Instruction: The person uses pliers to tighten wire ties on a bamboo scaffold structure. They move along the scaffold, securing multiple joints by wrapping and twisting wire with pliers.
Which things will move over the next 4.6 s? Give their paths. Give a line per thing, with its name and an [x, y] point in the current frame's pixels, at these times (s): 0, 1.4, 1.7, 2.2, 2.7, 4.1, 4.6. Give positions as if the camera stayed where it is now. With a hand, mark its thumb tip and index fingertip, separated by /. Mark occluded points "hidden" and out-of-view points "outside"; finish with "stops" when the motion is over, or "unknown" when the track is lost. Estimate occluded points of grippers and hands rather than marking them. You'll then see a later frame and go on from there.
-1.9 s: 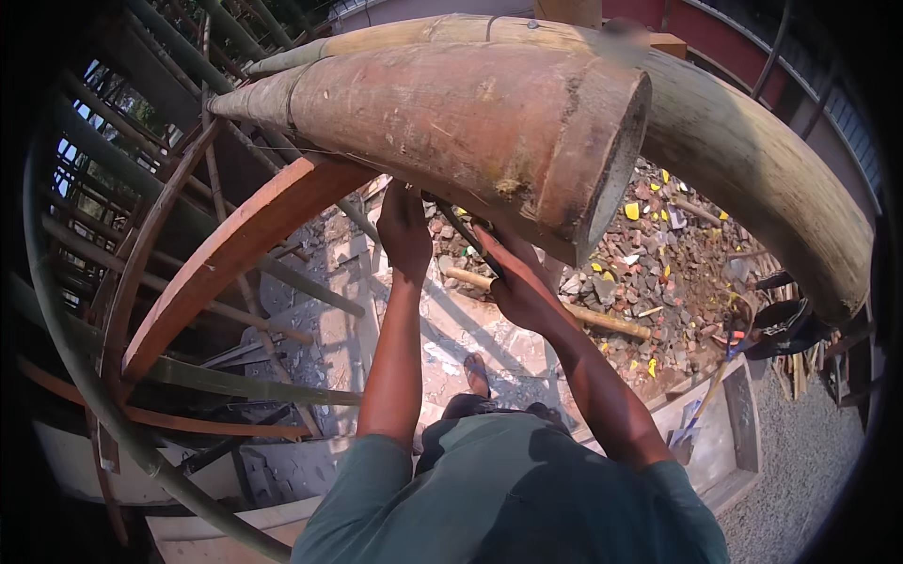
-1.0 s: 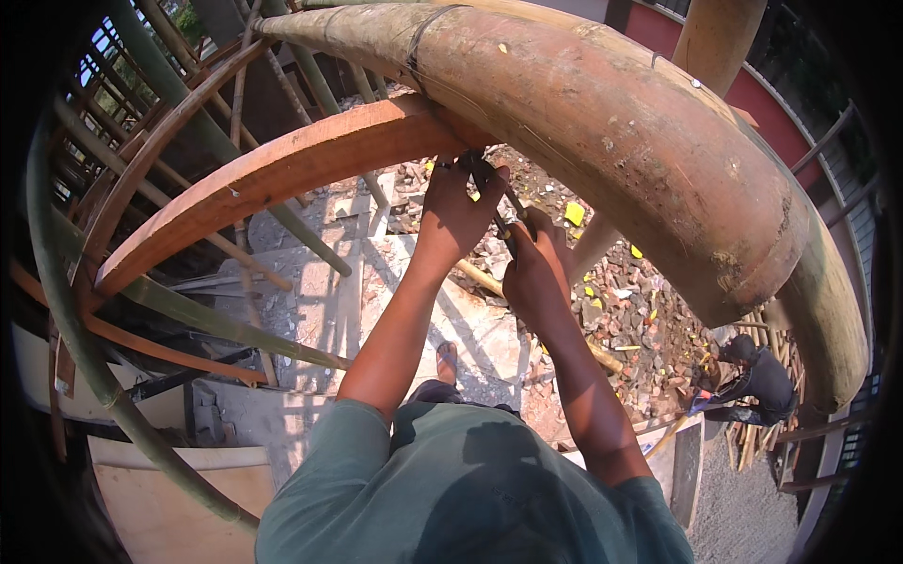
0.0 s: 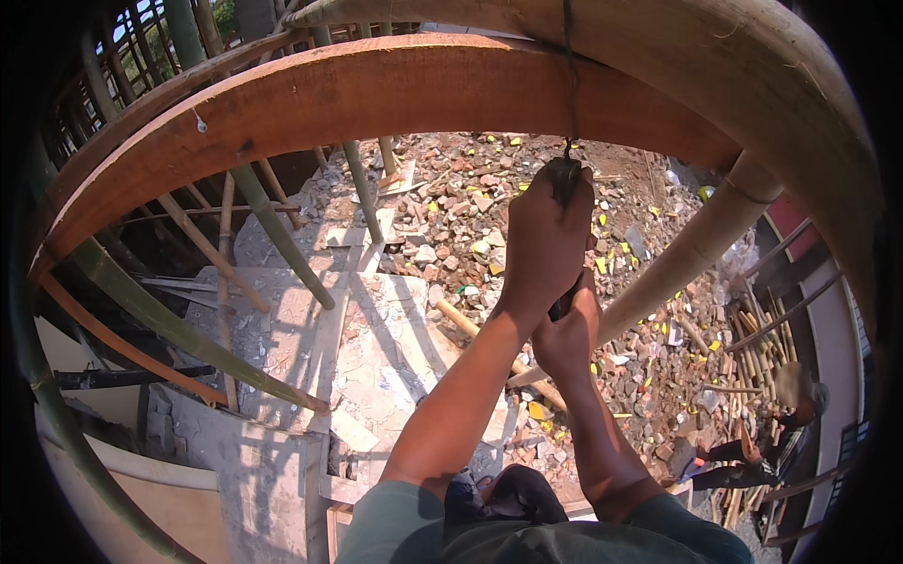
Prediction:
black long-handled pliers: [564, 230] [547, 246] [532, 252] [563, 216] [587, 208] [591, 191] [527, 239]
twisted wire tie: [571, 92] [564, 117] [546, 108] [579, 127] [630, 91] [668, 98] [608, 97]
left hand: [585, 178]/[581, 197] [598, 193]/[586, 193] [580, 173]/[551, 203] [594, 187]/[585, 212] [604, 206]/[580, 200] [599, 204]/[571, 197] [596, 202]/[563, 226]
right hand: [521, 293]/[548, 277] [513, 320]/[504, 325] [526, 334]/[482, 309] [531, 289]/[554, 272] [505, 305]/[515, 272] [479, 239]/[488, 229] [535, 314]/[464, 302]

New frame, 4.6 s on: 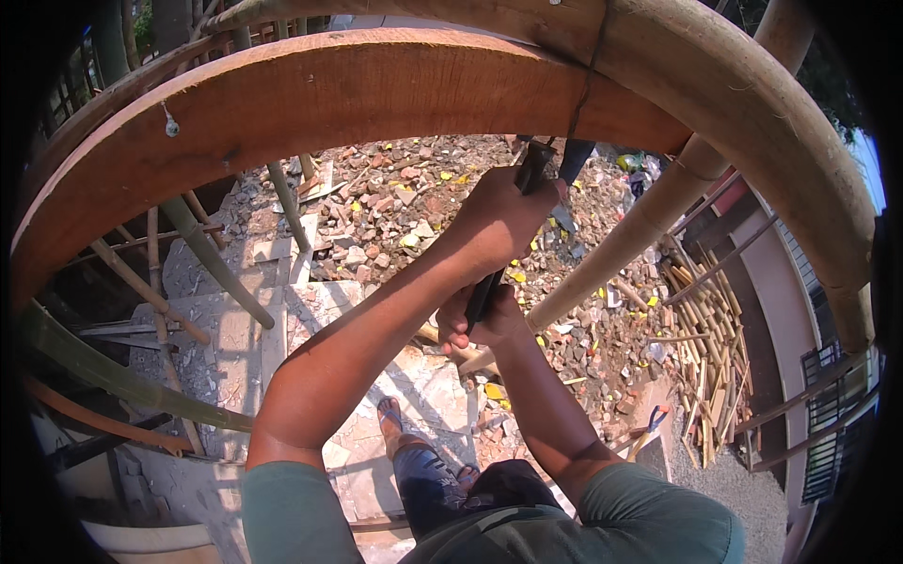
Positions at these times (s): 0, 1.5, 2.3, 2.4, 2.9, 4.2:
black long-handled pliers: [508, 226] [491, 241] [483, 241] [487, 241] [499, 231] [511, 269]
twisted wire tie: [583, 96] [466, 86] [439, 106] [443, 108] [445, 102] [482, 101]
left hand: [566, 185]/[539, 210] [540, 196]/[523, 213] [529, 217]/[523, 221] [532, 216]/[524, 237] [529, 185]/[521, 221] [538, 214]/[532, 251]
right hand: [525, 292]/[454, 293] [497, 293]/[482, 292] [481, 305]/[478, 308] [479, 316]/[470, 320] [481, 290]/[493, 251] [512, 324]/[489, 346]

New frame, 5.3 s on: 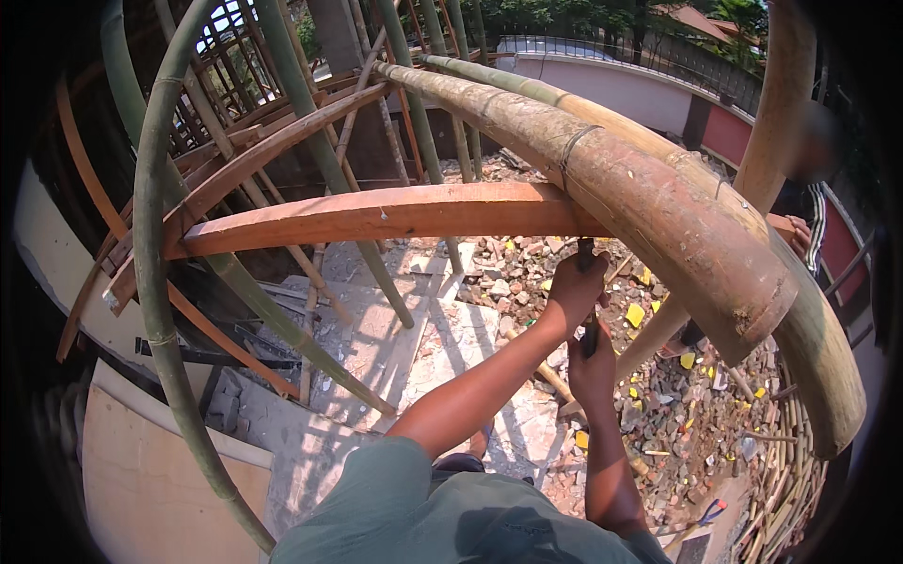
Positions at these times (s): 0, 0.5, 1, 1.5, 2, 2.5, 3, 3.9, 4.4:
black long-handled pliers: [587, 292] [587, 315] [608, 310] [612, 293] [595, 312] [604, 319] [619, 333] [554, 431] [623, 398]
twisted wire tie: [569, 190] [604, 191] [609, 194] [625, 189] [614, 196] [612, 198] [630, 189] [586, 220] [585, 209]
left hand: [606, 253]/[602, 276] [618, 254]/[614, 276] [637, 258]/[641, 272] [635, 252]/[620, 235] [623, 261]/[625, 277] [622, 250]/[602, 226] [640, 252]/[645, 264] [560, 300]/[558, 288] [588, 251]/[591, 254]
right hand: [569, 342]/[584, 325] [595, 341]/[565, 321] [623, 335]/[583, 348] [601, 333]/[606, 318] [601, 324]/[571, 334] [603, 346]/[586, 343] [605, 338]/[609, 316] [554, 448]/[554, 429] [604, 430]/[611, 411]

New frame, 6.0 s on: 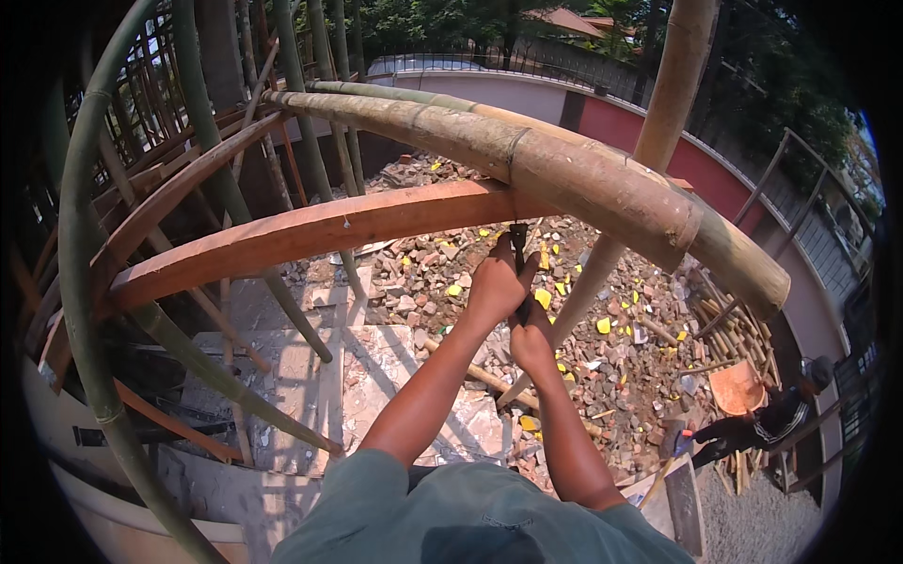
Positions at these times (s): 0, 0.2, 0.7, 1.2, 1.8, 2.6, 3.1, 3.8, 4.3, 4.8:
black long-handled pliers: [521, 268] [517, 261] [491, 270] [494, 259] [499, 263] [490, 268] [515, 279] [489, 402] [479, 416] [486, 444]
twisted wire tie: [511, 186] [509, 180] [499, 182] [490, 168] [508, 179] [506, 181] [508, 166] stops
left hand: [534, 255]/[512, 241] [532, 249]/[509, 232] [486, 219]/[506, 225] [504, 220]/[501, 242] [507, 227]/[502, 248] [497, 225]/[508, 240] [522, 246]/[522, 261] [504, 358]/[507, 371] [492, 370]/[499, 389] [509, 409]/[510, 434]
right hand: [514, 310]/[521, 288] [499, 298]/[498, 302] [462, 294]/[471, 317] [488, 325]/[514, 303] [486, 300]/[480, 320] [490, 300]/[477, 318] [509, 317]/[516, 320] [509, 389]/[511, 379] [492, 404]/[494, 392] [503, 424]/[498, 427]

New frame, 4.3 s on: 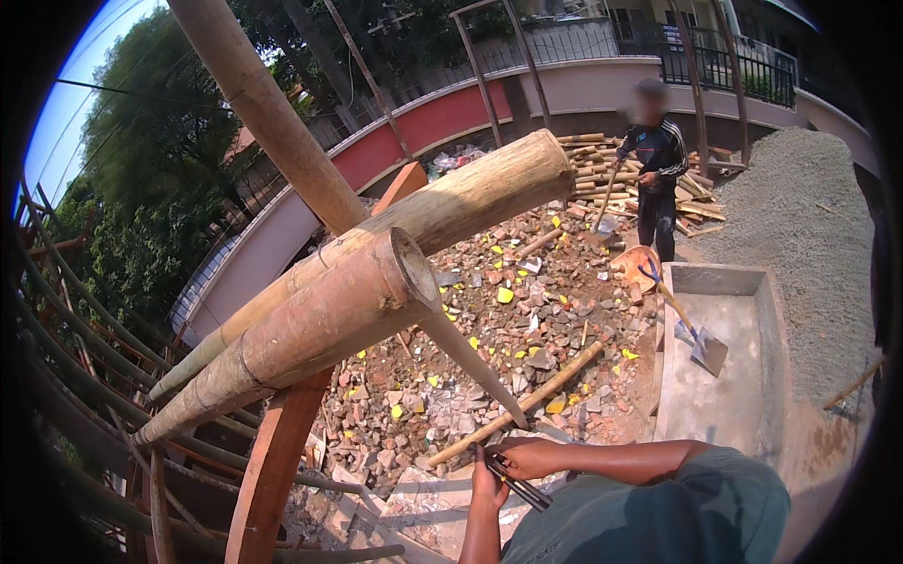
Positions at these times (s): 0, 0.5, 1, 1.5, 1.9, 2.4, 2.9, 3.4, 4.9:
black long-handled pliers: [514, 481] [542, 486] [528, 507] [536, 523] [546, 543] [544, 523] [562, 471] [542, 467] [648, 493]
left hand: [477, 447]/[499, 449] [522, 450]/[547, 459] [504, 499]/[505, 499] [510, 526]/[514, 524] [517, 551]/[522, 547] [524, 532]/[514, 523] [573, 541]/[573, 530] outside [627, 527]/[627, 498]
right hand: [507, 468]/[497, 459] [532, 466]/[532, 471] [635, 350]/[635, 352] [789, 57]/[789, 57] [635, 357]/[634, 355] [583, 441]/[579, 435] [571, 480]/[569, 473] [550, 496]/[525, 499] [673, 503]/[635, 540]

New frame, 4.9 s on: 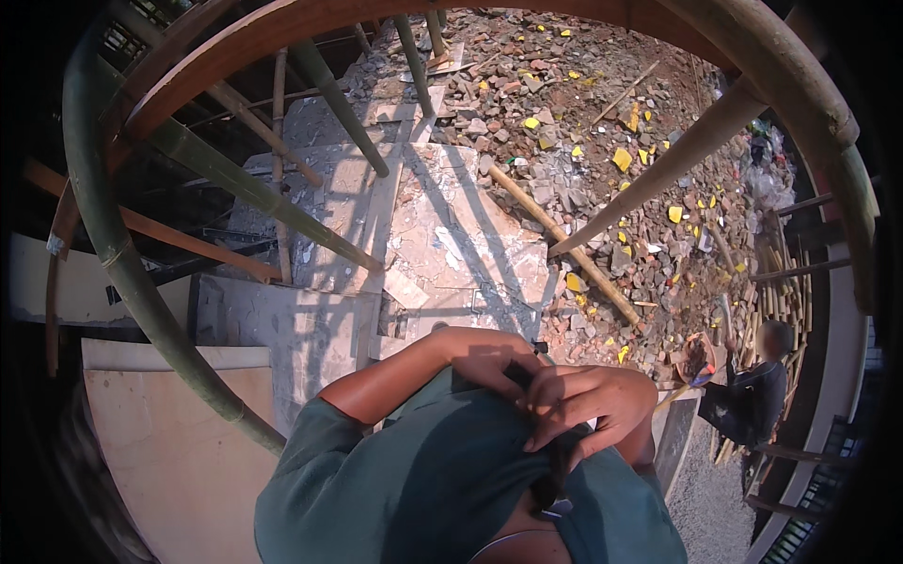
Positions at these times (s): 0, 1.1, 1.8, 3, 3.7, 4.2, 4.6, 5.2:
black long-handled pliers: [542, 416] [524, 467] [487, 345] [438, 117] stops
tangled bundle of thin wire: hidden hidden hidden hidden hidden [542, 126] [491, 132] [504, 153]
left hand: [519, 409]/[550, 398] [260, 226]/[254, 229] [313, 243]/[309, 252] [477, 142]/[484, 150] [459, 128]/[465, 135] [463, 142]/[469, 149] [475, 150]/[471, 155] [480, 167]/[485, 160]
right hand: [572, 463]/[539, 437] [550, 288]/[552, 288] [438, 255]/[412, 265] [536, 163]/[536, 168] [542, 112]/[542, 115] [547, 122]/[550, 125] [513, 130]/[512, 132] [528, 142]/[527, 146]

